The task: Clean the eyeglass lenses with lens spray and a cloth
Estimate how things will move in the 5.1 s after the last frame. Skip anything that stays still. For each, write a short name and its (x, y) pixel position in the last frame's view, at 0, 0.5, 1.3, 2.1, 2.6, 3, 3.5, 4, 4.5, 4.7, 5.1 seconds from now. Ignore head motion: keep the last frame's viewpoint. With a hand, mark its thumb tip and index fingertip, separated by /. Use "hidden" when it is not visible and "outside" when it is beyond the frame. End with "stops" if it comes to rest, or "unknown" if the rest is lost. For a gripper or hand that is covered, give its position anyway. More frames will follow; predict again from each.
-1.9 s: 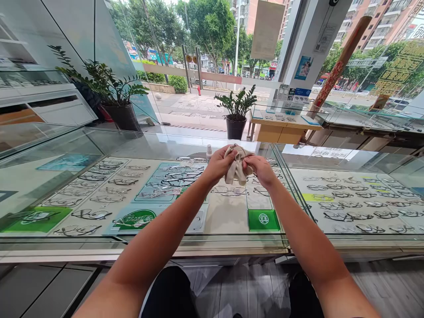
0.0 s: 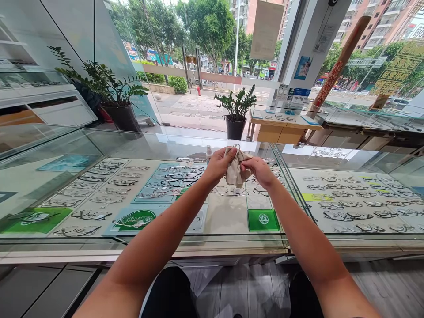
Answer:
beige cleaning cloth: (234, 169) (231, 167) (226, 156) (219, 151) (214, 147) (215, 149) (217, 149) stops
thin metal-frame eyeglasses: (239, 156) (237, 156) (238, 153) (240, 153) (238, 147) (239, 146) (241, 144) stops
left hand: (240, 148)/(239, 158) (243, 151)/(237, 157) (245, 159)/(235, 138) (247, 160)/(238, 144) (234, 147)/(218, 135) (234, 147)/(220, 135) (236, 147)/(223, 138) (235, 147)/(224, 138) (235, 148)/(224, 135) stops
right hand: (241, 162)/(245, 172) (237, 162)/(241, 171) (250, 152)/(251, 163) (253, 154)/(250, 157) (247, 154)/(257, 142) (249, 151)/(257, 140) (252, 150)/(261, 138) stops

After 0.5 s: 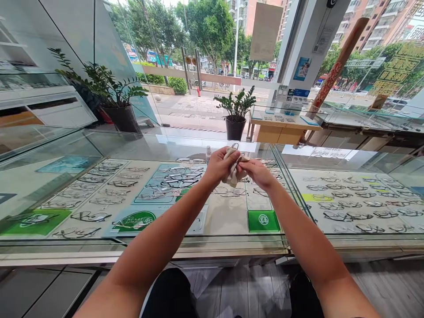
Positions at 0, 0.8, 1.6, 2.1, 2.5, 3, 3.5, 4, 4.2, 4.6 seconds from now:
beige cleaning cloth: (231, 168) (225, 157) (219, 151) (214, 148) (215, 150) (217, 150) stops
thin metal-frame eyeglasses: (237, 156) (238, 153) (240, 154) (238, 148) (239, 147) (241, 145) stops
left hand: (243, 152)/(237, 158) (245, 160)/(235, 138) (247, 161)/(238, 144) (234, 148)/(218, 136) (234, 147)/(220, 136) (235, 148)/(223, 139) (235, 148)/(224, 139) (235, 149)/(224, 136) stops
right hand: (237, 163)/(241, 172) (250, 153)/(251, 163) (253, 155)/(250, 158) (247, 155)/(257, 143) (249, 152)/(257, 141) (252, 151)/(260, 139) stops

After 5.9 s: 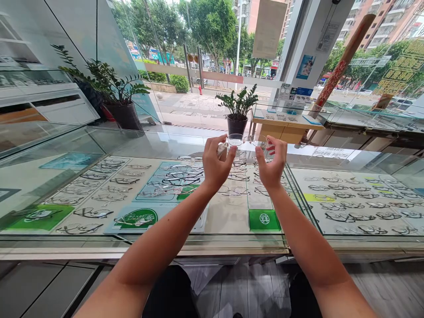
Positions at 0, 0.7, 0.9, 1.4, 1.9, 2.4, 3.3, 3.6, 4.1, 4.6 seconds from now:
right hand: (257, 148)/(265, 137) (256, 149)/(263, 136) (255, 149)/(265, 137) (253, 150)/(263, 139) stops

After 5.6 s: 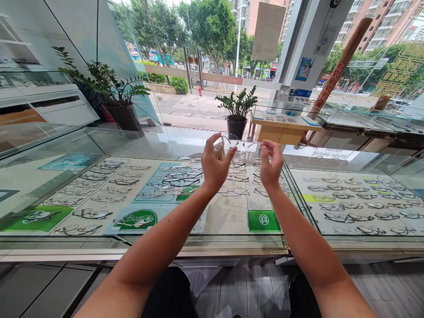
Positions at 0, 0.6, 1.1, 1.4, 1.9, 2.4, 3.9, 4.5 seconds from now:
beige cleaning cloth: (219, 150) (219, 151) (219, 151) (219, 151) (216, 148) (214, 148) (228, 155) (233, 160)
thin metal-frame eyeglasses: (240, 146) (240, 146) (241, 146) (241, 146) (239, 146) (238, 147) (252, 152) (249, 153)
left hand: (235, 148)/(221, 135) (236, 148)/(222, 135) (237, 149)/(223, 135) (237, 149)/(224, 136) (235, 148)/(219, 133) (235, 146)/(219, 132) (247, 154)/(236, 162) (251, 159)/(251, 159)
right hand: (263, 147)/(262, 143) (263, 144)/(257, 145) (263, 145)/(258, 144) (263, 146)/(257, 144) (261, 145)/(256, 146) (258, 146)/(254, 146) (256, 150)/(256, 152) (252, 151)/(253, 153)

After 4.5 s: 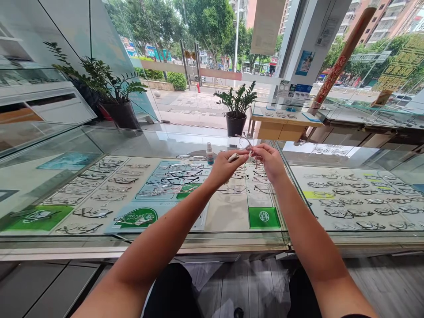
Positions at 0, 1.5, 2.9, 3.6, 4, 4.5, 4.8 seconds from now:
beige cleaning cloth: (233, 157) (230, 172) (233, 172) (226, 155) (226, 160) stops
thin metal-frame eyeglasses: (249, 150) (233, 154) (233, 154) hidden hidden hidden hidden
left hand: (250, 156)/(250, 156) (229, 178)/(227, 179) (231, 177)/(231, 177) (235, 158)/(233, 161) (246, 153)/(239, 154) stops
right hand: (252, 148)/(252, 150) (265, 140)/(275, 157) (261, 144)/(272, 159) (259, 142)/(265, 157) (242, 152)/(245, 157) (245, 148)/(245, 154) (246, 148)/(245, 154)

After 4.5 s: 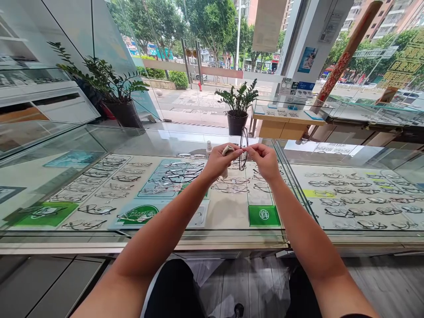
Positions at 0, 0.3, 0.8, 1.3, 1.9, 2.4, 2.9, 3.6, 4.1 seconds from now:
beige cleaning cloth: (226, 159) (226, 158) (227, 157) (229, 152) (220, 147) (218, 145) (232, 157) (229, 151) (226, 150)
black-frame eyeglasses: (243, 149) (243, 150) (243, 150) (239, 152) (233, 151) (230, 148) (242, 159) (240, 153) (241, 153)
left hand: (247, 153)/(240, 154) (246, 152)/(240, 154) (246, 150)/(240, 154) (239, 153)/(236, 155) (234, 149)/(230, 153) (233, 146)/(229, 149) (244, 160)/(240, 162) (241, 151)/(237, 155) (239, 148)/(234, 151)
right hand: (245, 147)/(244, 152) (245, 147)/(245, 152) (246, 146)/(246, 153) (257, 145)/(256, 149) (256, 145)/(259, 144) (264, 142)/(263, 143) (258, 146)/(257, 149) (242, 153)/(242, 141) (247, 154)/(249, 145)

